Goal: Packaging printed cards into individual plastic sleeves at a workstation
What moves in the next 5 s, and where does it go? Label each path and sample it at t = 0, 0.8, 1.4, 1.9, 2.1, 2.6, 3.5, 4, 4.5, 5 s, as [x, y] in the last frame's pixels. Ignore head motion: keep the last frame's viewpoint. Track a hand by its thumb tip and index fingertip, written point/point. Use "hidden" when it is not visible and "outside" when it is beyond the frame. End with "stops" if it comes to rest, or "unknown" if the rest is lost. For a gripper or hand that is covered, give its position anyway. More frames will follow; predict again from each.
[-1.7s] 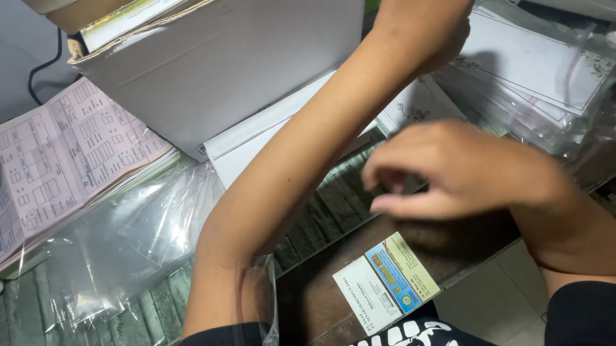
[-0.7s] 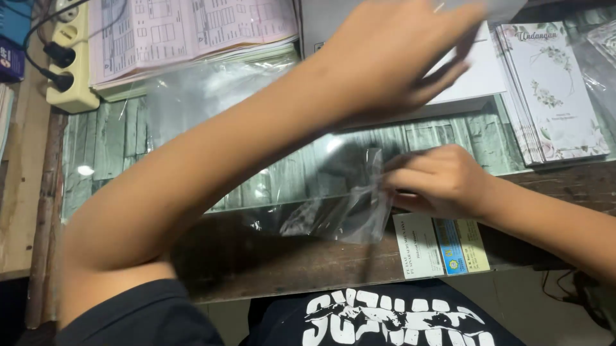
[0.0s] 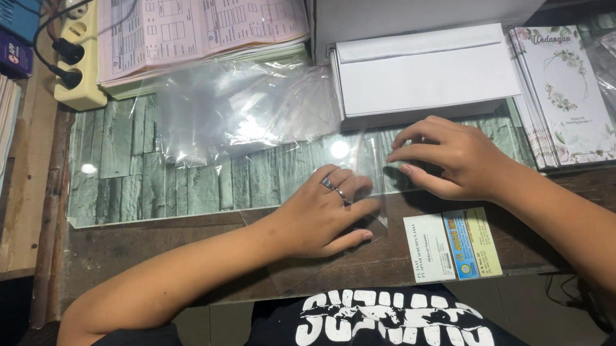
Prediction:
clear plastic sleeve: [318, 192] [332, 203] [322, 197] [325, 191] [320, 194] [265, 104] [247, 108] [245, 109] [242, 106] [240, 106]
left hand: [372, 232]/[375, 203] [367, 244]/[396, 221] [365, 243]/[383, 219] [306, 147]/[321, 112] [286, 129]/[280, 99] [282, 121]/[298, 83] [299, 147]/[288, 90] [292, 146]/[287, 100] [311, 160]/[308, 109] [310, 159]/[310, 111]
right hand: [404, 166]/[391, 159] [393, 188]/[369, 168] [407, 167]/[379, 150] [394, 173]/[381, 173] [395, 177]/[382, 178] [351, 55]/[334, 60] [321, 84]/[306, 81] [315, 134]/[299, 108] [397, 141]/[374, 55] [397, 133]/[379, 39]

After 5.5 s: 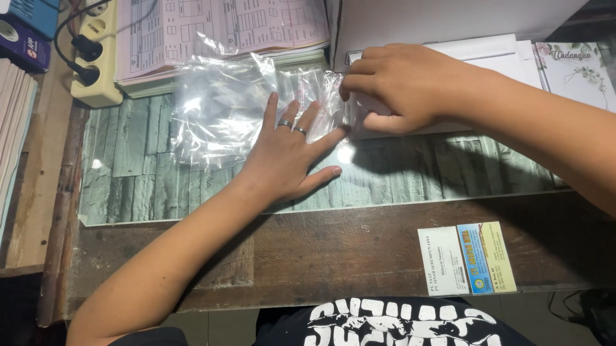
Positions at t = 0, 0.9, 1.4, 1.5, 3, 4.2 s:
left hand: [344, 171]/[348, 130] [342, 175]/[347, 129] [343, 175]/[338, 112] [343, 175]/[341, 114] [373, 226]/[371, 204] [393, 233]/[400, 206]
right hand: [366, 121]/[349, 95] [365, 119]/[349, 98] [359, 113]/[358, 91] [359, 117]/[362, 91] [392, 212]/[402, 207] [405, 208]/[416, 201]

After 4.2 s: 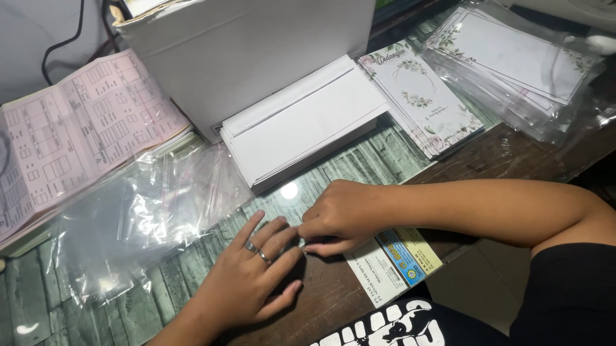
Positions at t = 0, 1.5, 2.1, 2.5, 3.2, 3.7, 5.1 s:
floral invitation card: [510, 55] [528, 52] hidden hidden [332, 236] [319, 235] [312, 232]
clear plastic sleeve: [517, 58] [534, 55] hidden hidden [333, 242] [316, 241] [309, 239]
left hand: [302, 281]/[300, 251] [303, 274]/[308, 250] [304, 273]/[309, 251] [299, 275]/[305, 249] [276, 256]/[272, 213] [266, 244]/[272, 221] [258, 234]/[262, 208]
right hand: [309, 248]/[317, 236] [435, 57]/[450, 29] unknown

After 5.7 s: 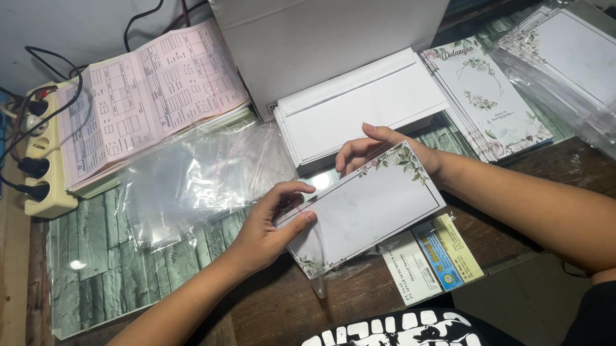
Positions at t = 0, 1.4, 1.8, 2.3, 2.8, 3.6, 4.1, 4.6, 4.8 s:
floral invitation card: [362, 210] [363, 215] [363, 217] [364, 219] [351, 219] [330, 192] [338, 169] [361, 220] [365, 224]
clear plastic sleeve: [358, 216] [359, 221] [359, 223] [360, 225] [348, 224] [320, 198] [330, 173] [351, 219] [355, 221]
left hand: [312, 215]/[312, 187] [310, 213]/[317, 199] [310, 216]/[316, 201] [312, 217]/[316, 204] [305, 215]/[311, 203] [261, 188]/[292, 192] [236, 208]/[275, 166] [296, 210]/[298, 222] [283, 201]/[305, 199]
right hand: [366, 125]/[340, 167] [359, 136]/[335, 169] [358, 139]/[336, 168] [357, 140]/[337, 168] [396, 117]/[345, 153] [353, 144]/[347, 143] [366, 131]/[370, 133] [344, 191]/[349, 200] [354, 191]/[361, 204]

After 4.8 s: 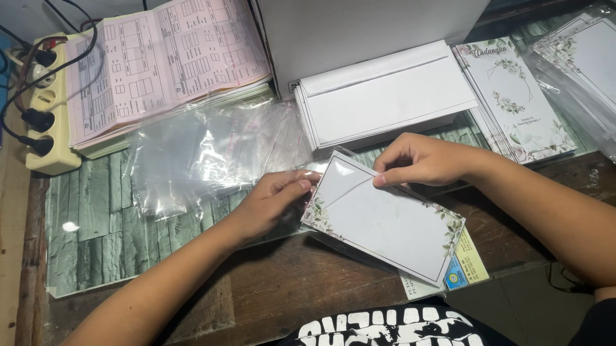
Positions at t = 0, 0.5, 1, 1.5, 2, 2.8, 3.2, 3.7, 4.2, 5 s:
floral invitation card: [383, 217] [380, 229] [410, 230] [415, 222] [403, 224] [394, 217] [369, 209] [352, 169] [346, 158] [249, 80]
clear plastic sleeve: [373, 213] [364, 224] [365, 246] [391, 232] [391, 225] [390, 220] [374, 215] [376, 175] [396, 155] [415, 186]
left hand: [302, 184]/[322, 186] [312, 186]/[289, 158] [317, 199]/[321, 184] [316, 197]/[322, 197] [312, 199]/[322, 200] [321, 214]/[314, 209] [315, 207]/[307, 216] [285, 175]/[271, 191] [294, 176]/[276, 208] [221, 167]/[277, 195]
right hand: [376, 182]/[381, 196] [373, 183]/[372, 188] [382, 185]/[384, 189] [385, 180]/[387, 184] [374, 187]/[363, 190] [378, 189]/[364, 181] [382, 188]/[362, 180] [425, 171]/[406, 167] [416, 118]/[413, 118] [421, 172]/[413, 184]

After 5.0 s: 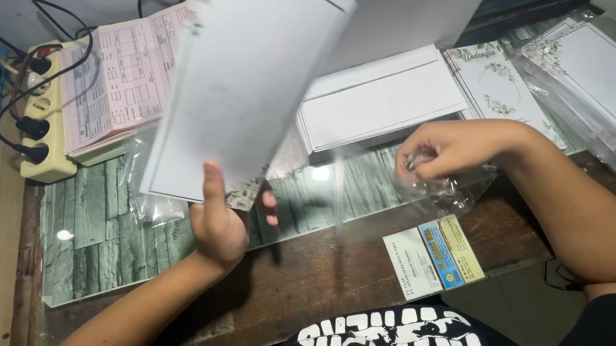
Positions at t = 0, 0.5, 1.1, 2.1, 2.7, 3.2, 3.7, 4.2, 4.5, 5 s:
floral invitation card: [245, 86] [354, 184] [352, 197] [390, 136] [461, 139] [563, 68] [524, 92] [512, 108] [516, 109] [511, 107]
clear plastic sleeve: [409, 187] [332, 267] [332, 267] [332, 267] [317, 265] [318, 260] [349, 240] [372, 241] [373, 241] [367, 241]
left hand: [219, 172]/[275, 199] [316, 221]/[315, 190] [313, 216]/[310, 190] [338, 245]/[346, 223] [340, 241]/[357, 221] [339, 239]/[354, 215] [348, 257]/[358, 219] [359, 261]/[364, 213] [358, 257]/[364, 213] [358, 255]/[363, 212]
right hand: [415, 173]/[407, 185] [371, 175]/[361, 146] [412, 122]/[382, 99] [422, 112]/[409, 82] [430, 103]/[396, 74] [545, 11]/[531, 32] [505, 55]/[515, 31] [472, 92]/[503, 46] [476, 93]/[500, 54] [474, 95]/[498, 59]

